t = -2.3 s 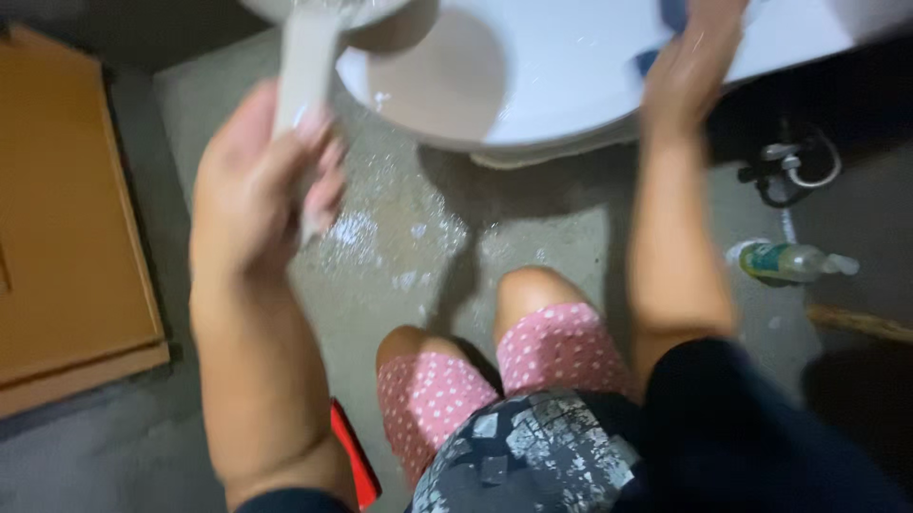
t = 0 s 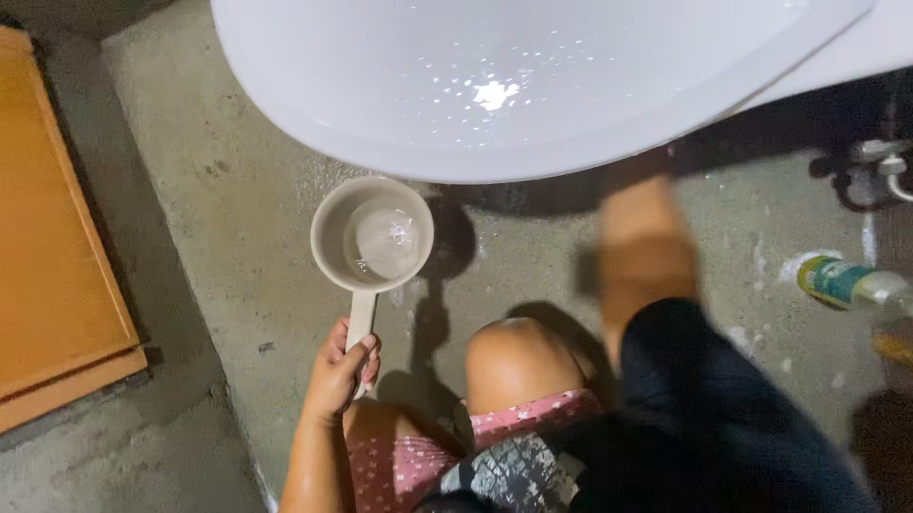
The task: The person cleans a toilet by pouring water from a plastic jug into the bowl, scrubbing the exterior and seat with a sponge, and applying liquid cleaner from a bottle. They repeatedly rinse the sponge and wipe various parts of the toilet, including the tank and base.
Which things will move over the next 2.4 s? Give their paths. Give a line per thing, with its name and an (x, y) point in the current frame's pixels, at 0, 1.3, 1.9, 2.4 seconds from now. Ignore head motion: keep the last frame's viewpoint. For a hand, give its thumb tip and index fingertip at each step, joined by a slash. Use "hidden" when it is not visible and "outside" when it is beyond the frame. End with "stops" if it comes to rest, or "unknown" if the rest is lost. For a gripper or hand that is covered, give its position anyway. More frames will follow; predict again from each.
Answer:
beige plastic water dipper: (372, 237) (312, 275) (270, 288) (253, 297)
left hand: (368, 337)/(364, 331) (349, 370)/(344, 364) (320, 376)/(316, 372) (312, 383)/(308, 378)
right hand: (706, 5)/outside (460, 170)/(466, 165) (408, 75)/(406, 54) (454, 70)/(450, 48)

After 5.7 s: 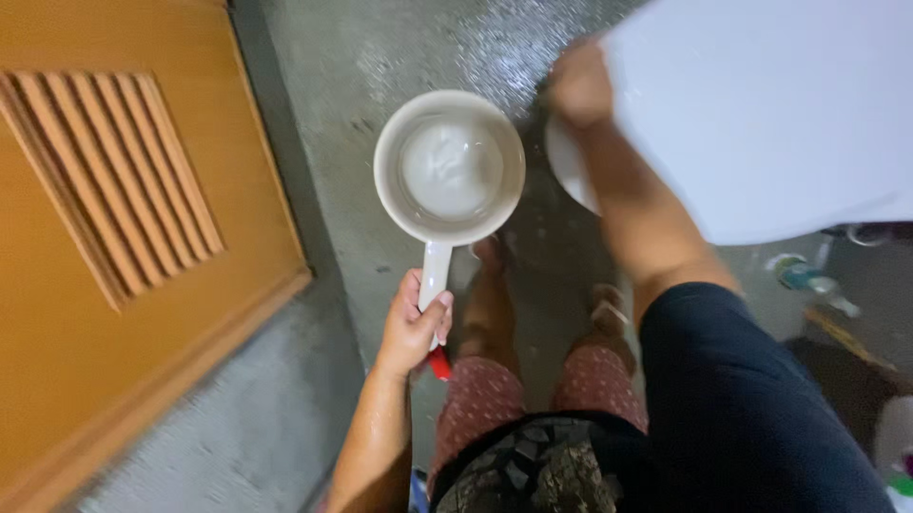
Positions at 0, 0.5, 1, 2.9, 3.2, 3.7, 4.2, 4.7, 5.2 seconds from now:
beige plastic water dipper: (449, 168) (427, 113) (472, 68) (665, 148) (731, 141) (864, 95) (570, 115) (523, 121) (564, 161)
dark blue scouring sponge: hidden hidden hidden hidden hidden hidden hidden (826, 148) (638, 188)
left hand: (448, 295)/(439, 289) (421, 240)/(413, 229) (460, 207)/(454, 194) (593, 284)/(582, 268) (662, 269)/(647, 238) (753, 251)/(739, 227) (549, 272)/(539, 262) (509, 275)/(497, 264) (522, 313)/(511, 302)
right hand: (587, 48)/(593, 33) (625, 26)/(636, 3) outside (779, 151)/(804, 143) (662, 167)/(704, 134) (665, 159)/(695, 128) (732, 70)/(734, 70) (784, 167)/(829, 150) (587, 228)/(588, 187)

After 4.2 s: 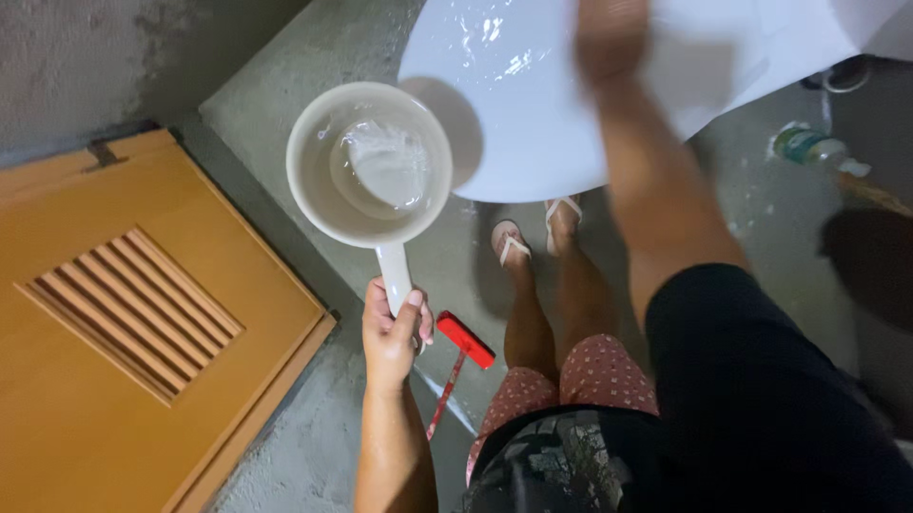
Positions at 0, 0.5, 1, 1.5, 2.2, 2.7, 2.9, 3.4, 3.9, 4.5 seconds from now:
beige plastic water dipper: (369, 165) (342, 186) (385, 202) (527, 292) outside outside outside outside outside outside
dark blue scouring sponge: hidden (708, 18) (483, 180) (692, 277) outside outside outside hidden hidden hidden
left hand: (415, 294)/(408, 288) (389, 307)/(381, 301) (411, 334)/(402, 327) (502, 419)/(492, 407) outside outside outside (887, 488)/(858, 471) (846, 392)/(833, 384) (808, 344)/(794, 339)
right hand: (536, 20)/(540, 18) (673, 60)/(698, 27) (503, 211)/(481, 179) (686, 263)/(697, 239) outside (897, 456)/(839, 430) outside (903, 479)/(899, 476) (887, 396)/(892, 393) (908, 385)/(910, 387)

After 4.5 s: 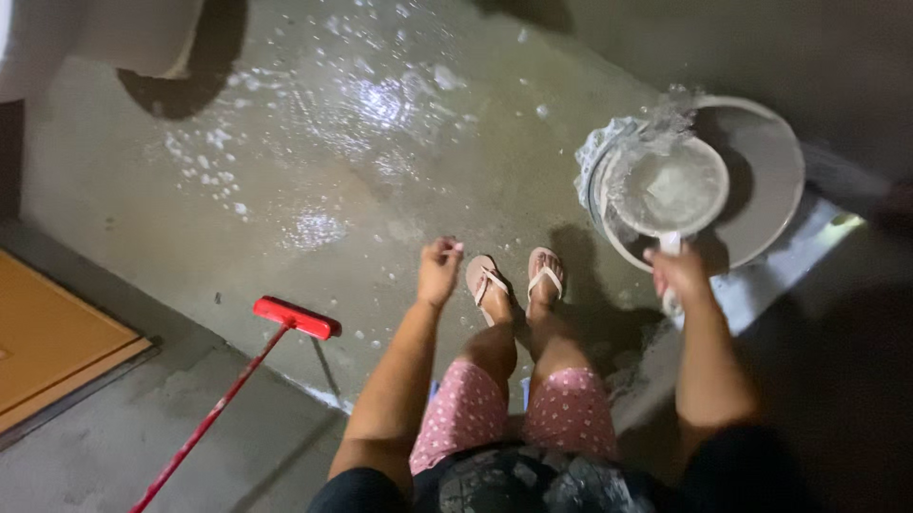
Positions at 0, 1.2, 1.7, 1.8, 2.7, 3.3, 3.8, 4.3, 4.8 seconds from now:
beige plastic water dipper: (668, 187) (451, 129) (578, 157) (575, 169) (364, 340) (145, 404) (90, 381) outside outside
left hand: (460, 246)/(456, 247) (268, 252)/(274, 249) (354, 258)/(359, 257) (367, 253)/(369, 253) (371, 390)/(409, 373) (209, 400)/(222, 395) (120, 412)/(141, 407) outside outside
right hand: (644, 253)/(653, 254) (439, 207)/(453, 202) (567, 205)/(579, 196) (566, 215)/(577, 205) (420, 442)/(428, 421) (128, 452)/(161, 412) (126, 371)/(135, 381) outside outside

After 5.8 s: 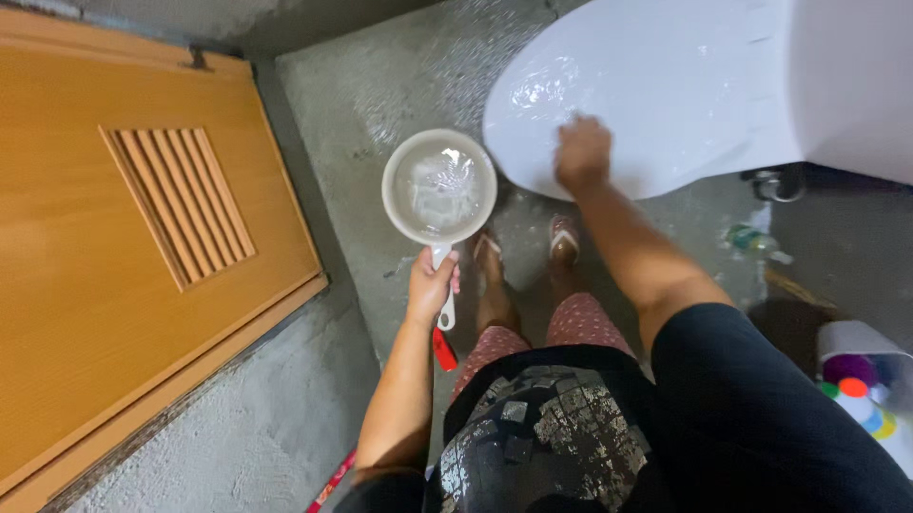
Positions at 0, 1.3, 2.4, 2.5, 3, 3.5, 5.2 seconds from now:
beige plastic water dipper: (439, 187) (502, 153) (698, 110) (665, 118) (518, 212) (479, 199) (474, 168)
white toilet lid and seat: (621, 97) (848, 84) (794, 90) stops
left hand: (457, 255)/(454, 256) (494, 232)/(490, 231) (654, 161)/(650, 158) (622, 180)/(621, 175) (495, 280)/(494, 263) (466, 270)/(460, 258) (494, 226)/(489, 234)
right hand: (562, 150)/(562, 137) outside (819, 54)/(804, 58) (803, 88)/(797, 81) (628, 212)/(626, 208) (532, 166)/(530, 162) unknown

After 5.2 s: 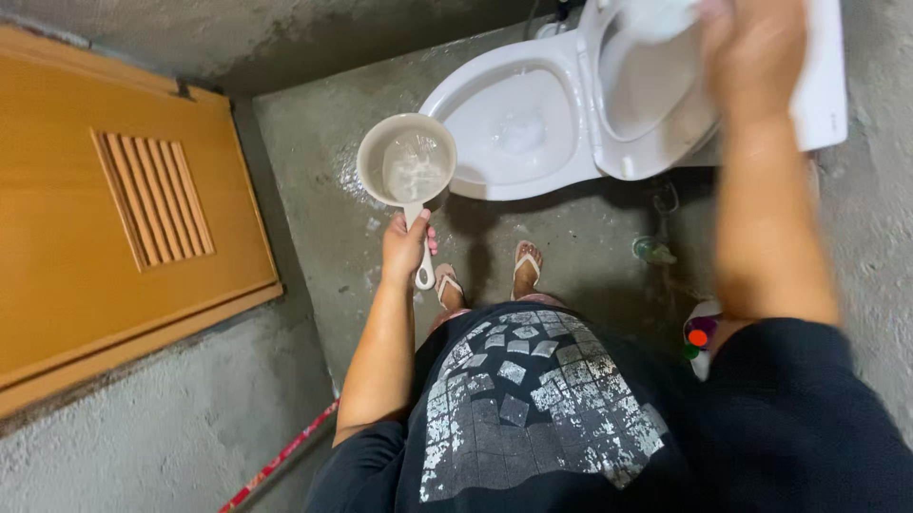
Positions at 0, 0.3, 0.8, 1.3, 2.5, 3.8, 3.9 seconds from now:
beige plastic water dipper: (407, 162) (377, 192) (356, 214) (423, 174) (386, 173) (530, 240) (552, 261)
translucent plastic container: hidden (486, 152) (460, 154) (510, 163) (519, 151) hidden hidden
left hand: (426, 212)/(424, 221) (402, 242)/(400, 250) (384, 260)/(383, 268) (431, 244)/(415, 234) (409, 243)/(404, 244) (504, 300)/(504, 299) (519, 318)/(517, 319)

